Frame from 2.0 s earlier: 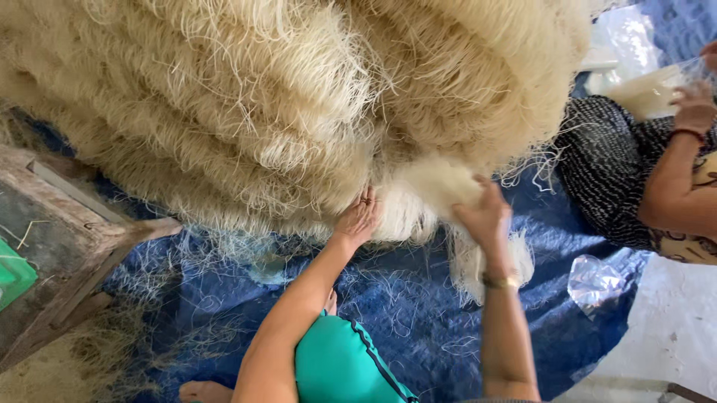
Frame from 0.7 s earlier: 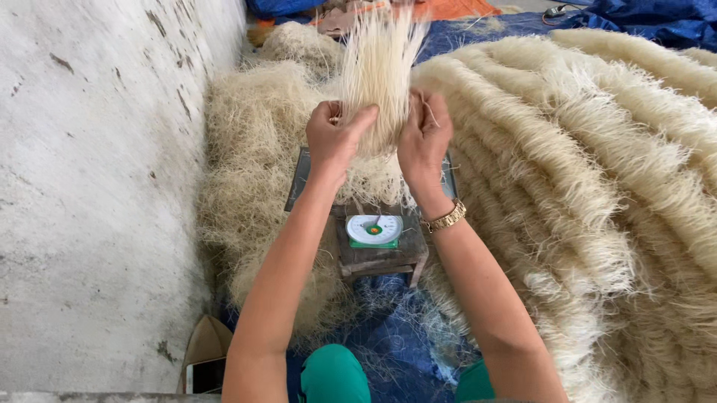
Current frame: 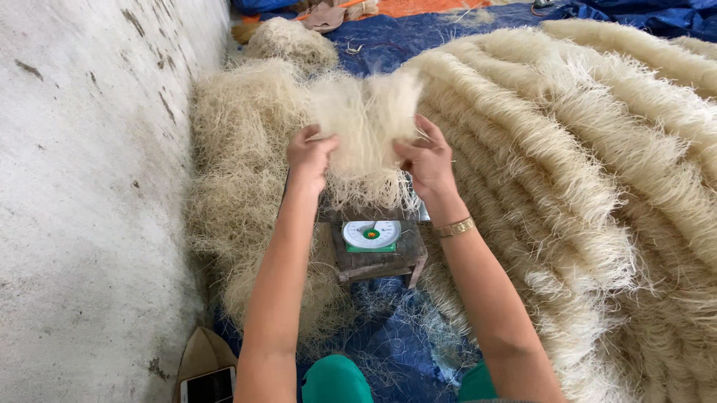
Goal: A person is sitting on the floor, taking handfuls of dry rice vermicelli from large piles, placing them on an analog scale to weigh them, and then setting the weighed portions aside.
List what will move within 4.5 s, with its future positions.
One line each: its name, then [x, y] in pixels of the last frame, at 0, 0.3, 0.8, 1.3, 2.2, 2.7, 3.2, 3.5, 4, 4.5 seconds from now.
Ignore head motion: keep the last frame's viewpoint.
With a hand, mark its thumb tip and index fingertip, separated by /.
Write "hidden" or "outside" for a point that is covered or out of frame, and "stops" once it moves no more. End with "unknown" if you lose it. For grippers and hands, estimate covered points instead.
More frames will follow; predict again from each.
bundle of straight rice vermicelli: [365, 125] [369, 142] [370, 142] [370, 149] [389, 153] [379, 155] stops
left hand: [340, 140]/[316, 129] [337, 137]/[321, 133] [359, 143]/[334, 130] [338, 143]/[301, 114] [402, 149]/[368, 129] [400, 148]/[354, 114] [378, 131]/[339, 109] [351, 118]/[316, 107] [310, 122]/[288, 125] [289, 136]/[270, 140]
right hand: [394, 144]/[417, 119] [411, 152]/[422, 134] [365, 165]/[404, 118] [402, 151]/[409, 122] [415, 155]/[421, 140] [425, 160]/[426, 150] [447, 160]/[451, 151] [452, 161]/[456, 155] [456, 164]/[461, 151] [460, 165]/[464, 154]

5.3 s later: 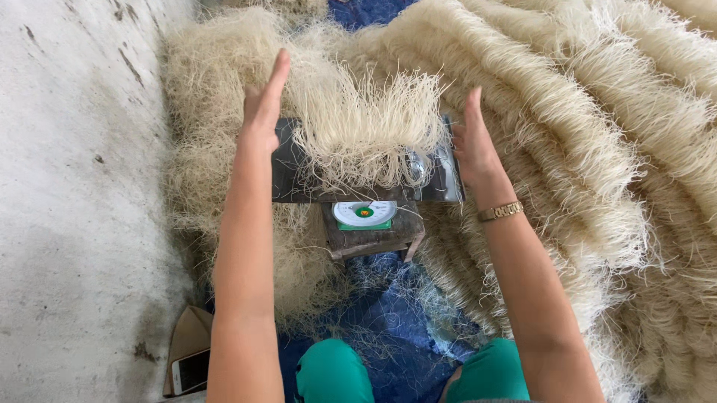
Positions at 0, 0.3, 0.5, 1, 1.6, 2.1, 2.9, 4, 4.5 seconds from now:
bundle of straight rice vermicelli: [367, 129] [367, 129] [381, 121] [458, 187] [637, 281] outside outside outside outside
dark metal scale tray: [364, 163] [368, 159] [340, 180] stops
left hand: [287, 59]/[245, 91] [306, 57]/[254, 83] [342, 78]/[295, 98] [439, 181]/[428, 180] [618, 245]/[589, 179] outside outside [552, 386]/[583, 397] [552, 388]/[576, 388]
right hand: [479, 95]/[472, 102] [485, 90]/[473, 104] [468, 87]/[457, 106] [504, 190]/[506, 198] [621, 345]/[706, 307] outside outside outside outside

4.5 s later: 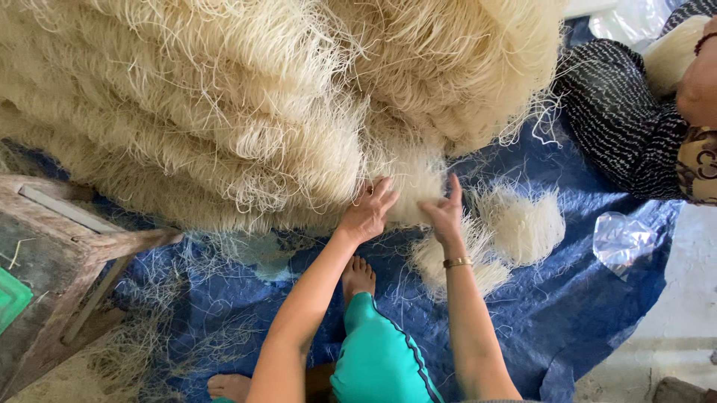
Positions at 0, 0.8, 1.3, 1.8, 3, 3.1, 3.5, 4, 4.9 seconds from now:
bundle of straight rice vermicelli: [410, 185] [405, 173] [431, 166] [535, 190] outside outside outside outside outside
left hand: [382, 217]/[398, 199] [411, 211]/[411, 203] [433, 210]/[430, 210] [398, 205]/[399, 200] outside outside outside outside outside
right hand: [416, 204]/[457, 172] [420, 195]/[451, 157] [438, 175]/[448, 148] [577, 217]/[584, 154] outside outside outside outside outside

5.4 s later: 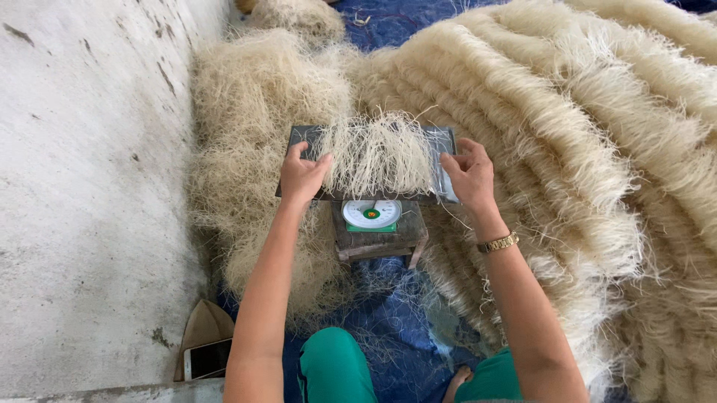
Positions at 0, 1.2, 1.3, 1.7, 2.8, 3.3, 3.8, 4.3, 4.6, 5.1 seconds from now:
bundle of straight rice vermicelli: [375, 157] [358, 156] [358, 156] [353, 159] [352, 158] [369, 156] [369, 156] [369, 156] [358, 155] [370, 149]
thin bunch of vermicelli strands: hidden [420, 149] [426, 149] [427, 130] [620, 62] outside [589, 343] hidden hidden hidden
left hand: [334, 161]/[308, 149] [415, 170]/[408, 170] [419, 169]/[413, 169] [407, 170]/[402, 166] [400, 179]/[394, 158] [416, 167]/[413, 155] [289, 172]/[284, 162] [339, 154]/[306, 146] [406, 188]/[394, 163] [400, 178]/[386, 148]
right hand: [440, 158]/[459, 142] [420, 178]/[433, 142] [427, 176]/[432, 141] [448, 139]/[430, 122] [641, 69]/[626, 22] outside [574, 340]/[581, 345] [428, 173]/[443, 152] [410, 169]/[424, 150] [435, 170]/[444, 151]

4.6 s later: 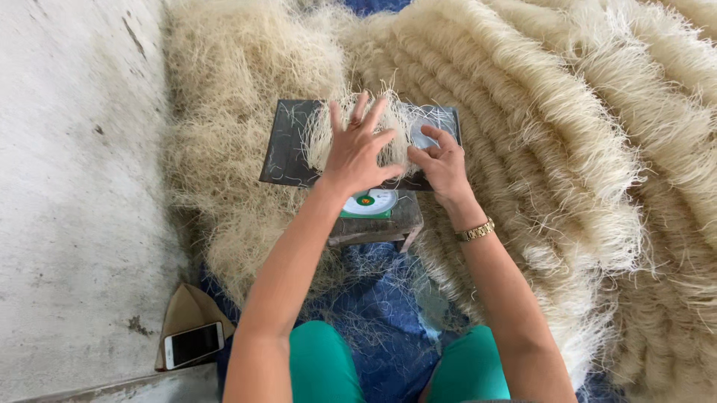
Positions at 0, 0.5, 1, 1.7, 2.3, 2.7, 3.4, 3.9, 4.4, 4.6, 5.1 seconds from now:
bundle of straight rice vermicelli: [356, 134] [375, 131] stops
tangled clump of vermicelli: hidden hidden hidden hidden [259, 257] [270, 236] [209, 222] [275, 36] [393, 58] [367, 110] [368, 123]
left hand: [406, 171]/[393, 143] [401, 160]/[385, 126] [273, 158]/[277, 167] [274, 179]/[273, 182] [292, 247]/[251, 224] [264, 248]/[274, 235] [261, 253]/[225, 229] [245, 246]/[239, 234] [294, 124]/[281, 112] [340, 117]/[295, 101] [364, 127]/[354, 118]
right hand: [410, 150]/[425, 129] [438, 152]/[449, 132] [470, 190]/[460, 186] [459, 165]/[465, 151] [448, 253]/[448, 240] [309, 262]/[283, 242] [222, 248]/[224, 218] [273, 92]/[281, 37] [402, 101]/[376, 67] [347, 166]/[339, 80] [374, 134]/[361, 112]

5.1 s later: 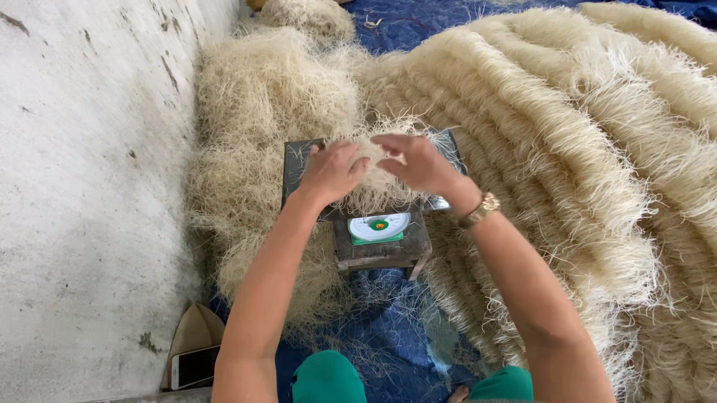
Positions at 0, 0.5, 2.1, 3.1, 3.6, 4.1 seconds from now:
small tuft of loose vermicelli: hidden [239, 245] [346, 77] hidden hidden hidden
left hand: [371, 161]/[363, 152] [268, 246]/[223, 247] [272, 288]/[243, 266] [547, 353]/[554, 356] [565, 396]/[570, 397] outside
right hand: [380, 167]/[368, 147] [468, 272]/[457, 261] [385, 123]/[345, 82] outside outside outside

